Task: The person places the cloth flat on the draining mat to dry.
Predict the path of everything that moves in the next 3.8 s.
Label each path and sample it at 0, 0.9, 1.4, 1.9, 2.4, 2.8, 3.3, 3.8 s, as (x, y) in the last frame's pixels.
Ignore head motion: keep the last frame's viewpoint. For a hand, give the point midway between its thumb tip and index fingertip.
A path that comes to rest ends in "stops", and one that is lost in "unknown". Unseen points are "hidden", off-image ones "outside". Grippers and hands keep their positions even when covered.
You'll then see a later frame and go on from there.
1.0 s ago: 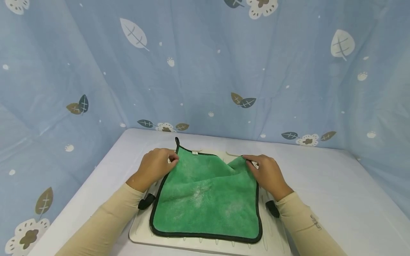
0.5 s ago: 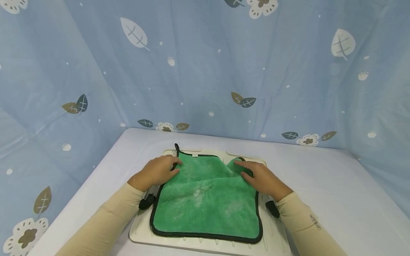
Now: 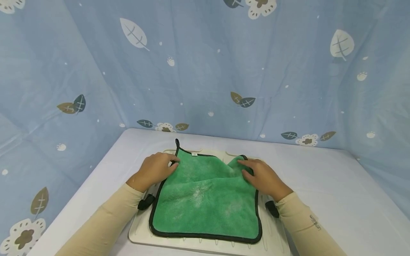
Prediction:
right hand: (239, 167) (244, 164) (242, 168) (217, 205) (210, 236) (210, 239) (211, 240) (209, 246)

